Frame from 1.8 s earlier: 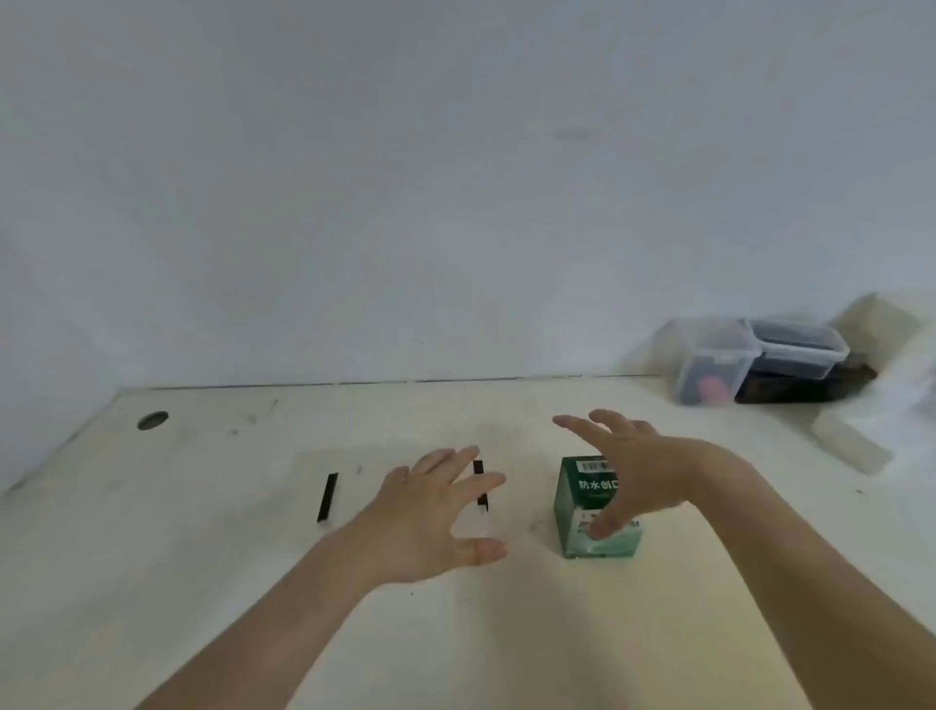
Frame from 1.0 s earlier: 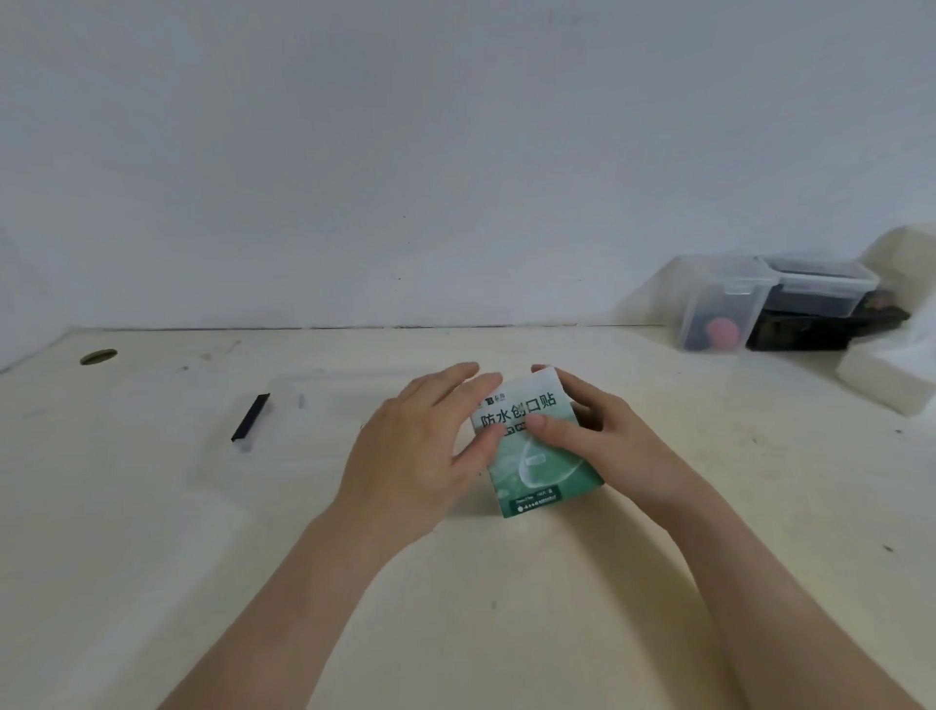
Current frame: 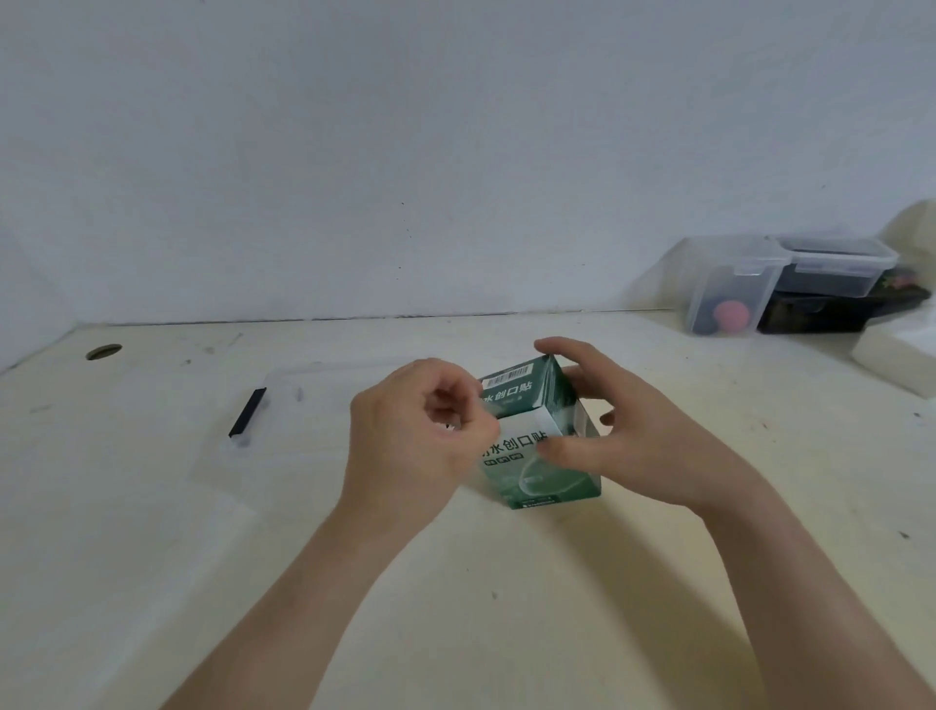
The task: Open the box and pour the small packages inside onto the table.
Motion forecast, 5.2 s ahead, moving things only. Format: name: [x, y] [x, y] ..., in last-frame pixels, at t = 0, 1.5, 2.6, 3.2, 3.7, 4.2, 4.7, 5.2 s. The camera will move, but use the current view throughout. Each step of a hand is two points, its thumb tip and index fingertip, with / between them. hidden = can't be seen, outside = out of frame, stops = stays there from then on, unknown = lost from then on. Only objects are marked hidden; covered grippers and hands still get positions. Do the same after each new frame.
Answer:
green and white bandage carton: [538, 436] [570, 458] [517, 442] [515, 449] [544, 414] [572, 368] [552, 375] [619, 344]
bunch of small bandage packets: hidden [555, 409] [517, 405] [518, 412] [527, 369] [495, 367] [514, 474] [514, 474]
left hand: [476, 405]/[481, 404] [478, 440]/[464, 418] [450, 402]/[471, 397] [492, 393]/[500, 393] [476, 349]/[490, 350] [443, 351]/[459, 323] [507, 373]/[514, 364] [471, 384]/[475, 357]
right hand: [543, 440]/[534, 346] [598, 461]/[543, 357] [557, 397]/[567, 389] [518, 461]/[550, 390] [540, 436]/[583, 369] [589, 410]/[593, 322] [551, 416]/[565, 329] [610, 376]/[664, 305]

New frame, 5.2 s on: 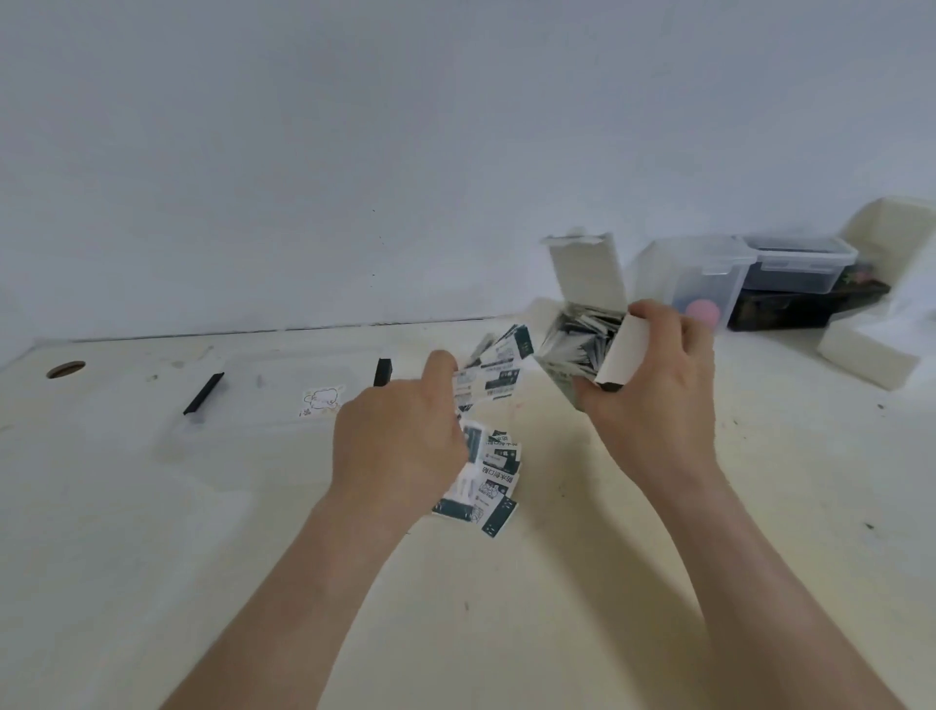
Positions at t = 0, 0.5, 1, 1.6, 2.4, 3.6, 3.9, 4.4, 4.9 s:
green and white bandage carton: [588, 345] [516, 369] [500, 382] [523, 374] [566, 344] [555, 367] [578, 341] [524, 344] [523, 346]
left hand: [440, 391]/[445, 364] [479, 380]/[486, 375] [494, 386]/[486, 378] [416, 339]/[437, 313] [437, 412]/[472, 419] [411, 339]/[428, 326] [456, 438]/[477, 428] [534, 357]/[528, 364] [523, 364]/[520, 367]
right hand: [581, 378]/[631, 306] [514, 421]/[536, 331] [497, 436]/[495, 372] [515, 415]/[522, 329] [561, 388]/[582, 317] [539, 386]/[569, 332] [576, 376]/[599, 310] [519, 404]/[540, 318] [510, 403]/[532, 319]

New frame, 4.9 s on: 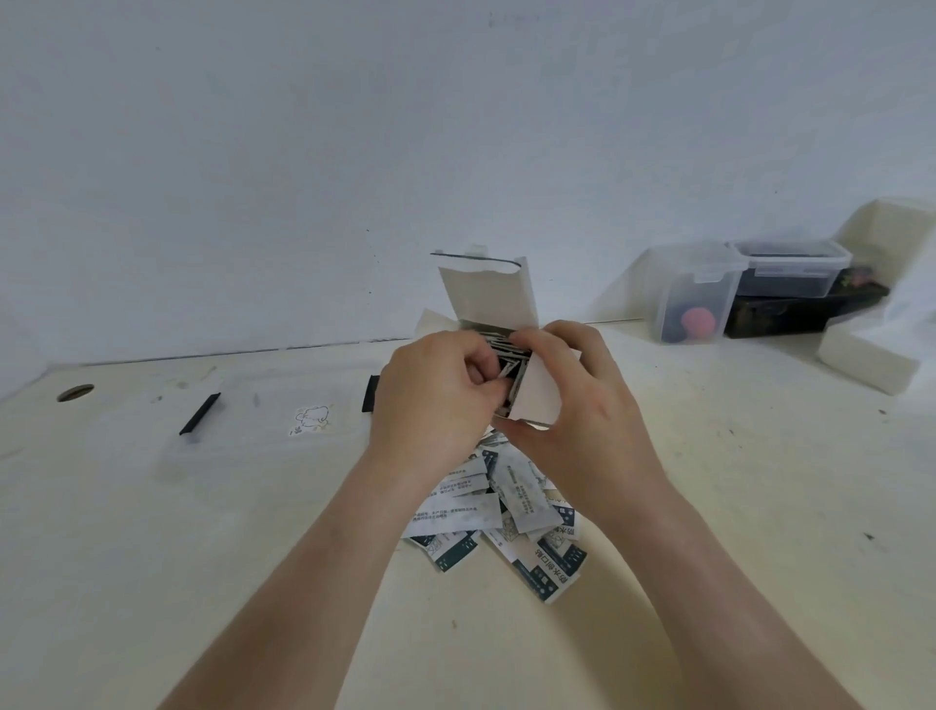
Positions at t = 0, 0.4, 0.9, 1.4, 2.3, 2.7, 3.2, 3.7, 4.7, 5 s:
green and white bandage carton: [506, 360] [515, 367] [537, 377] [499, 369] [500, 403] [509, 398] [525, 384] [500, 408] [484, 369] [498, 403]
left hand: [506, 378]/[502, 381] [427, 357]/[422, 355] [384, 484]/[451, 482] [477, 374]/[462, 373] [453, 378]/[462, 377] [384, 410]/[420, 386] [420, 493]/[446, 492] [463, 374]/[472, 372] [458, 336]/[455, 344] [486, 326]/[476, 356]
right hand: [496, 418]/[514, 334] [503, 412]/[526, 343] [540, 395]/[576, 340] [503, 429]/[512, 345] [506, 389]/[512, 362] [527, 381]/[527, 376] [548, 369]/[554, 358] [551, 361]/[544, 355] [546, 362]/[564, 374] [538, 371]/[535, 368]

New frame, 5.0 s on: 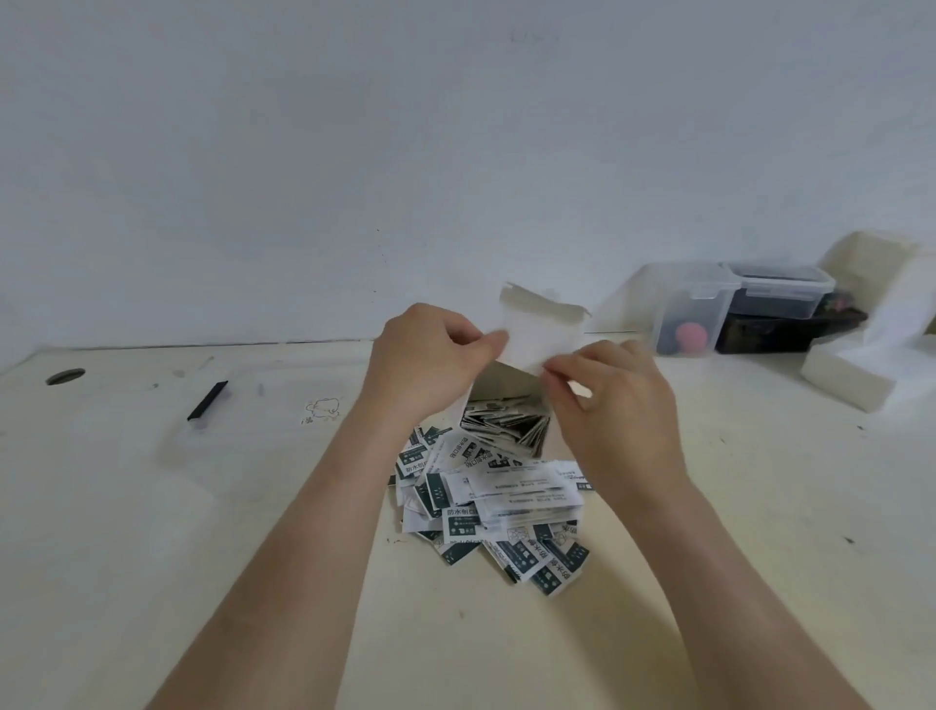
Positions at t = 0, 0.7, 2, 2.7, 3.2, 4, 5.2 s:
green and white bandage carton: [509, 401] [513, 389] [531, 341] [520, 374] [550, 372] [588, 352] [590, 349]
left hand: [502, 326]/[490, 355] [495, 312]/[491, 343] [498, 350]/[503, 312] [480, 401]/[503, 380] [513, 395]/[526, 377] [483, 405]/[507, 413] [444, 450]/[474, 442]
right hand: [549, 372]/[547, 369] [543, 376]/[537, 371] [567, 348]/[557, 343] [558, 348]/[600, 412] [595, 360]/[621, 411] [637, 354]/[640, 404] [635, 344]/[629, 367]

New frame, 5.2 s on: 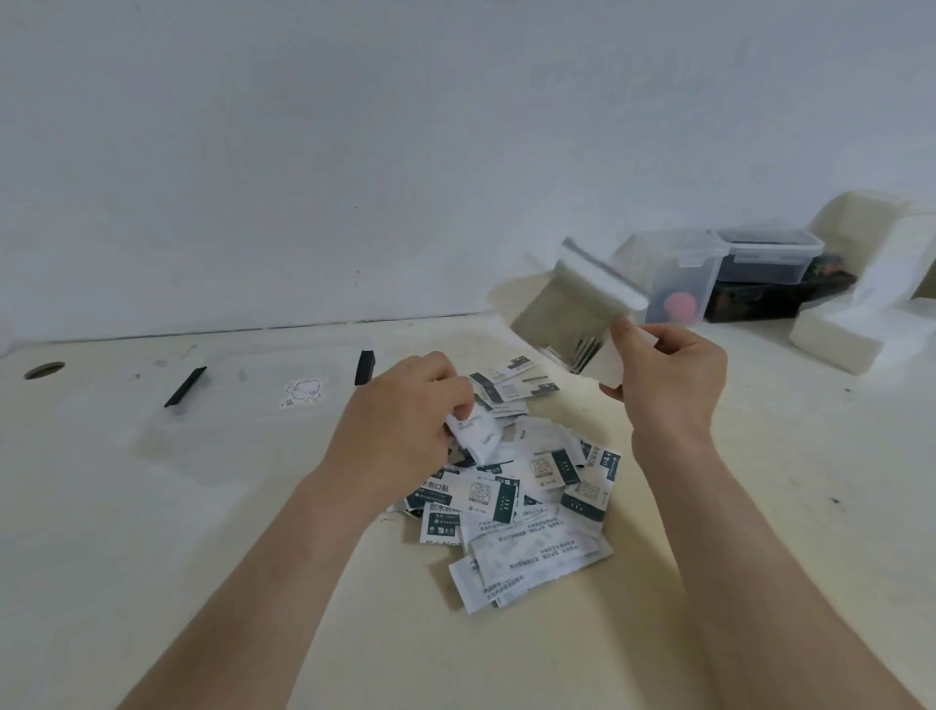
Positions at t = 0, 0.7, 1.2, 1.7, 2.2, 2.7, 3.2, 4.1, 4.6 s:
green and white bandage carton: [573, 319] [530, 323] [521, 329] [528, 351] [574, 328] [555, 331] [553, 351] [554, 331] [512, 327]
left hand: [429, 428]/[458, 418] [553, 356]/[553, 361] [514, 342]/[523, 339] [490, 381]/[491, 381] [533, 415]/[506, 379] [547, 365]/[554, 353] [493, 401]/[522, 393] [516, 354]/[520, 349] [494, 374]/[480, 369]
right hand: [619, 312]/[613, 336] [568, 329]/[566, 352] [560, 331]/[565, 352] [574, 335]/[576, 353] [612, 340]/[615, 356] [600, 323]/[602, 342] [605, 334]/[612, 336] [596, 328]/[589, 359] [555, 356]/[566, 351]

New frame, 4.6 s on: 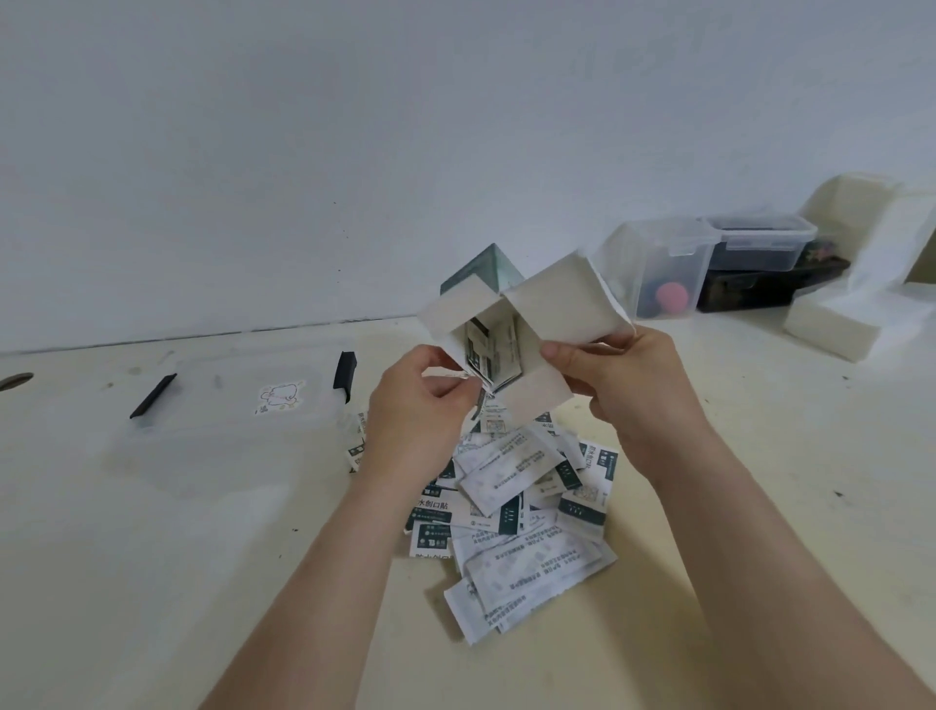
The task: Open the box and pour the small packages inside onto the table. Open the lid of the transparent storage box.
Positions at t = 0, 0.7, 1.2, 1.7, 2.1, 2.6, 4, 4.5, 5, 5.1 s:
green and white bandage carton: [497, 322] [497, 281] [575, 235] [581, 266] [608, 340] stops
transparent storage box lid with sticker: [249, 384] [249, 384] [249, 384] [249, 384] [249, 384] [249, 384] [222, 336] [372, 286] [361, 355] [361, 355]
left hand: [479, 372]/[464, 367] [427, 333]/[456, 362] [510, 429]/[517, 419] [553, 448]/[553, 410] [569, 467]/[564, 408] [249, 352]/[271, 334] [90, 361]/[102, 340] [258, 428]/[263, 434] [273, 420]/[306, 405] [359, 441]/[377, 414]
right hand: [542, 352]/[554, 346] [541, 356]/[542, 340] [588, 314]/[590, 313] [654, 232]/[639, 242] [667, 286]/[660, 302] [398, 334]/[401, 301] [330, 347]/[332, 327] [430, 297]/[450, 297] [378, 430]/[386, 364] [409, 500]/[397, 390]

